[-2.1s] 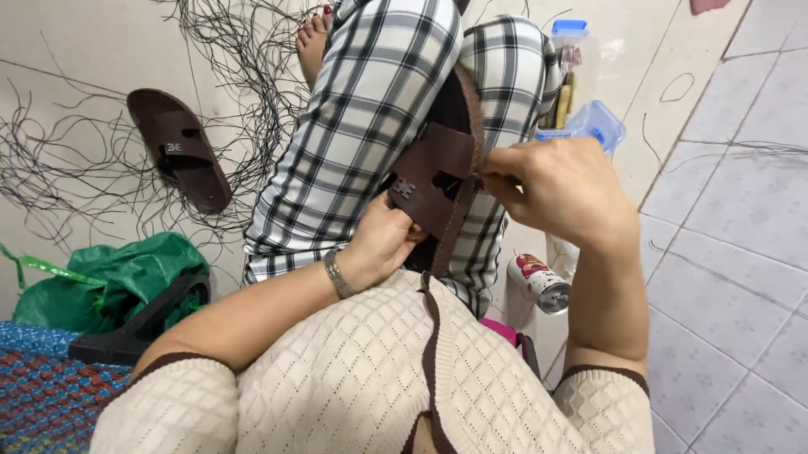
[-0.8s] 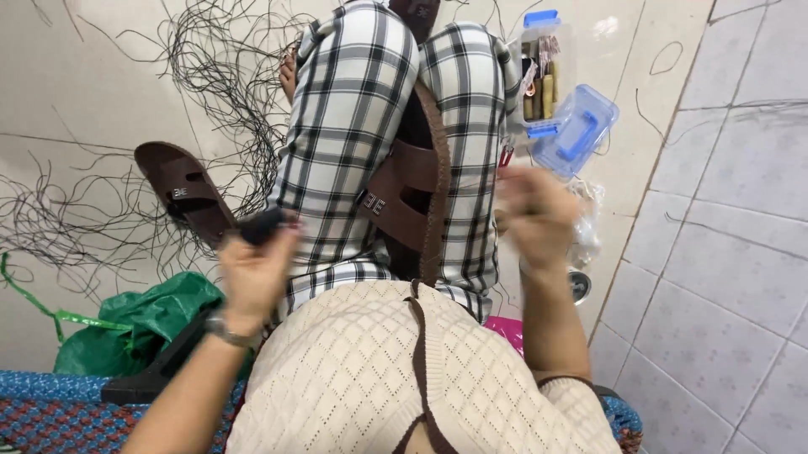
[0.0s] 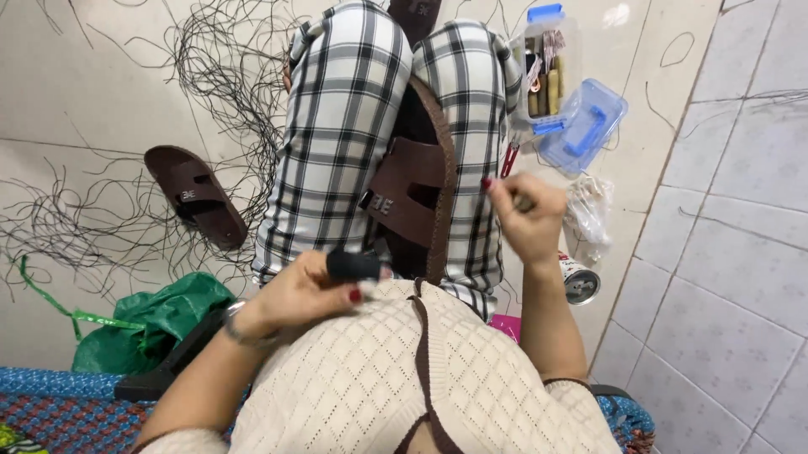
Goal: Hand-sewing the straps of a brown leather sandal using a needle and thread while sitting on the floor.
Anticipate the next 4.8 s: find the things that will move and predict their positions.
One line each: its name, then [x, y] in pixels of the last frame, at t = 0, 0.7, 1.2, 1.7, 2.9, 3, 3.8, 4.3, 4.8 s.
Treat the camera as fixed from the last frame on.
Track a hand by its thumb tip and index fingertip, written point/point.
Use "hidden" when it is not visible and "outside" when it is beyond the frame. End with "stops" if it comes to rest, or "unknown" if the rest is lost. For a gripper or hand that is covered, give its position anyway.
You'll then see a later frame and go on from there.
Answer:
wooden-handled stitching awl: [520, 202] [545, 157] [476, 195] [483, 191] [457, 190] [457, 189] [496, 210] [474, 216] [793, 248]
black sewing thread: [461, 202] [346, 218] hidden hidden [373, 244] [381, 237] [342, 226] [353, 226] [551, 199]
left hand: [365, 292]/[380, 279] [306, 254]/[296, 276] [403, 255]/[389, 155] [433, 228]/[422, 144] [371, 250]/[372, 245] [377, 245]/[373, 240] [325, 245]/[315, 224] [327, 242]/[317, 222] [274, 229]/[264, 225]
right hand: [482, 185]/[486, 197] [520, 147]/[524, 138] [483, 202]/[448, 174] [489, 199]/[448, 165] [447, 210]/[435, 184] [463, 195]/[451, 181] [463, 207]/[464, 184] [478, 199]/[465, 188] [731, 199]/[781, 191]

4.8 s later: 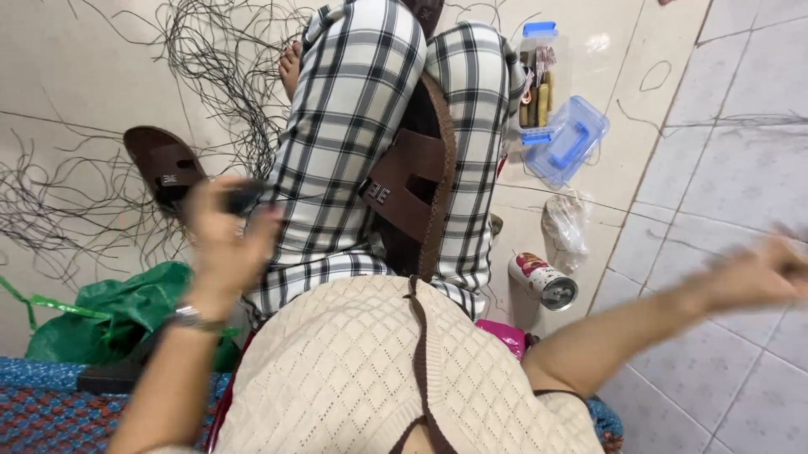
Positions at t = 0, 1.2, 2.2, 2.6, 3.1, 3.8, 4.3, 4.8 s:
wooden-handled stitching awl: [789, 252] [548, 191] [479, 176] [468, 170] [494, 180] [474, 181] [486, 196] [540, 209]
black sewing thread: [555, 194] [320, 180] hidden hidden [370, 205] [383, 224] [383, 226] [474, 196]
left hand: [270, 214]/[260, 209] [216, 184]/[185, 189] [430, 222]/[426, 137] [427, 229]/[426, 134] [363, 216]/[347, 214] [379, 226]/[381, 223] [389, 235]/[388, 220] [297, 207]/[293, 185]
right hand: [730, 202]/[782, 195] [534, 191]/[532, 151] [484, 189]/[450, 157] [467, 183]/[439, 159] [487, 181]/[484, 169] [469, 183]/[462, 168] [484, 202]/[462, 186] [496, 210]/[511, 182]

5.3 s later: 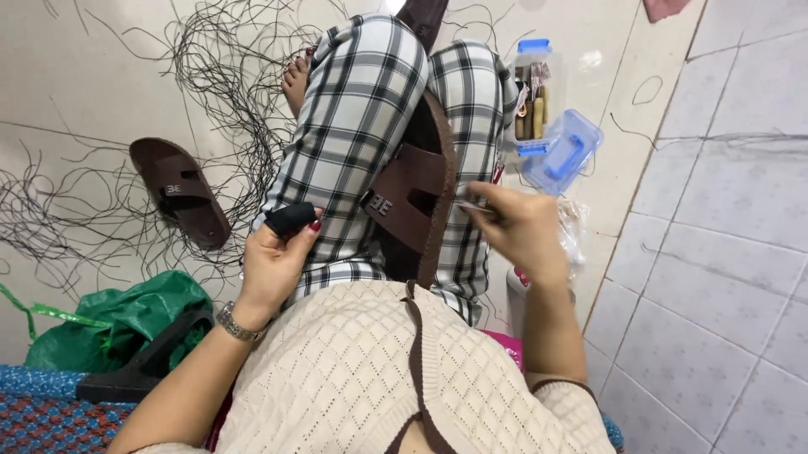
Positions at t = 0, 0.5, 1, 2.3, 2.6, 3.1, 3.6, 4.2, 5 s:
brown leather sandal: [413, 192] [413, 192] [413, 192] [418, 178] [412, 190] [367, 168] [367, 168] [408, 199] [413, 211]
wooden-handled stitching awl: [486, 211] [778, 253] [505, 209] [451, 116] [445, 126] [554, 224] [507, 230] [514, 207] [503, 218]
black sewing thread: [343, 211] [575, 200] [472, 195] hidden hidden hidden hidden hidden hidden
left hand: [317, 229]/[315, 211] [193, 235]/[172, 217] [353, 262]/[346, 264] [403, 206]/[365, 176] [404, 212]/[369, 172] [375, 121]/[408, 115] [4, 9]/outside [418, 136]/[405, 114] [438, 136]/[425, 111]
right hand: [471, 199]/[472, 190] [760, 237]/[791, 227] [482, 207]/[475, 214] [435, 123]/[443, 98] [437, 131]/[444, 113] [546, 221]/[546, 214] [505, 235]/[504, 230] [507, 216]/[488, 184] [508, 233]/[473, 196]

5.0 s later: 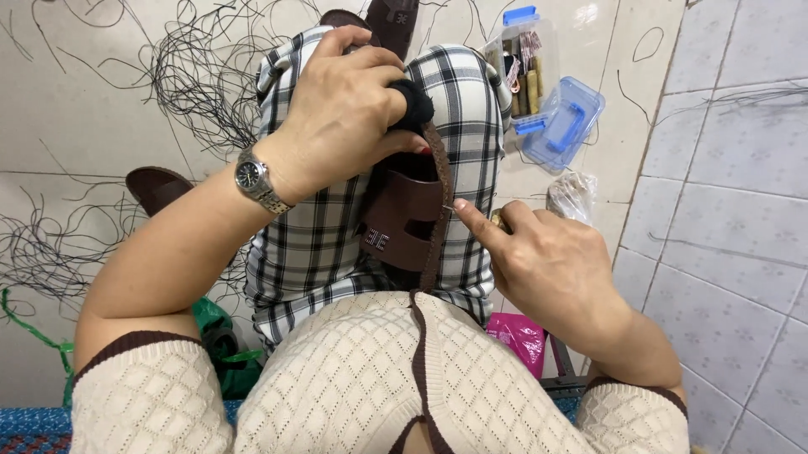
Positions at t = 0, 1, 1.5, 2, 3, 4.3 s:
brown leather sandal: [407, 214] [417, 158] [421, 152] stops
wooden-handled stitching awl: [495, 219] [458, 200] [455, 201] [457, 203] [508, 205] [470, 184]
black sewing thread: hidden [421, 130] [423, 143] [429, 142] [336, 82] [410, 135]
left hand: [416, 141]/[397, 117] [381, 164]/[374, 164] [402, 148]/[397, 144] [403, 136]/[399, 132] [273, 49]/[273, 62] [357, 176]/[374, 155]
right hand: [503, 234]/[461, 200] [449, 205]/[456, 180] [446, 205]/[455, 181] [455, 208]/[454, 176] [513, 222]/[498, 181] [475, 183]/[482, 134]

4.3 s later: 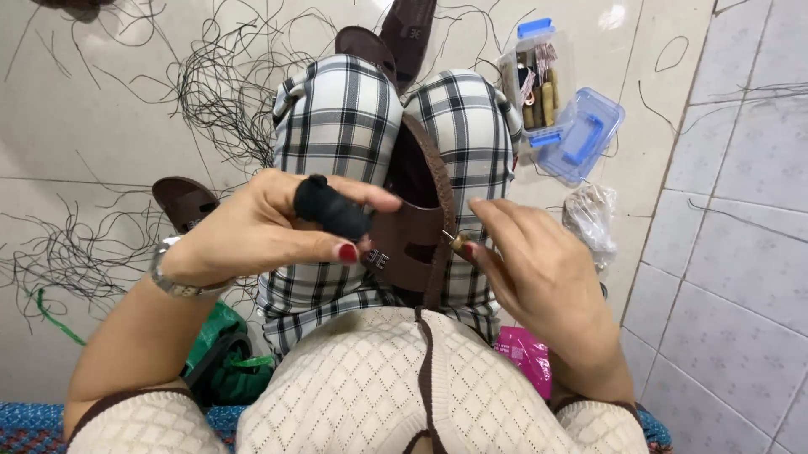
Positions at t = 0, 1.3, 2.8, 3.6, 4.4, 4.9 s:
wooden-handled stitching awl: [463, 246] [464, 231] [568, 246] [503, 257] [555, 287] hidden
black sewing thread: [401, 209] [414, 216] [486, 233] [471, 247] [326, 167] [335, 180]
left hand: [349, 250]/[366, 229] [391, 225]/[399, 218] [356, 187]/[379, 172] [375, 197]/[386, 179] [216, 113]/[188, 98] [268, 172]/[266, 161]
right hand: [468, 244]/[475, 199] [429, 223]/[426, 216] [548, 220]/[556, 202] [509, 239]/[488, 213] [500, 269]/[515, 237] unknown

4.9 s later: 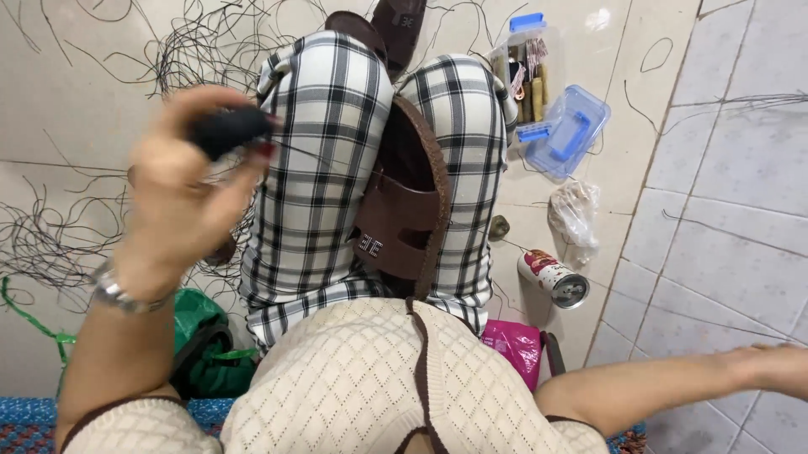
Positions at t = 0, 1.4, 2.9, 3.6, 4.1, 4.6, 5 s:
brown leather sandal: [403, 208] [406, 207] [390, 186] [395, 222] [394, 222] [394, 217] [390, 212]
wooden-handled stitching awl: hidden [454, 227] [531, 241] [475, 245] [471, 257] [464, 254] [448, 251]
left hand: [265, 152]/[263, 139] [397, 246]/[377, 272] [237, 151]/[224, 105] [412, 197]/[397, 180] [417, 189]/[405, 173] [425, 183]/[402, 161] [427, 181]/[403, 153]

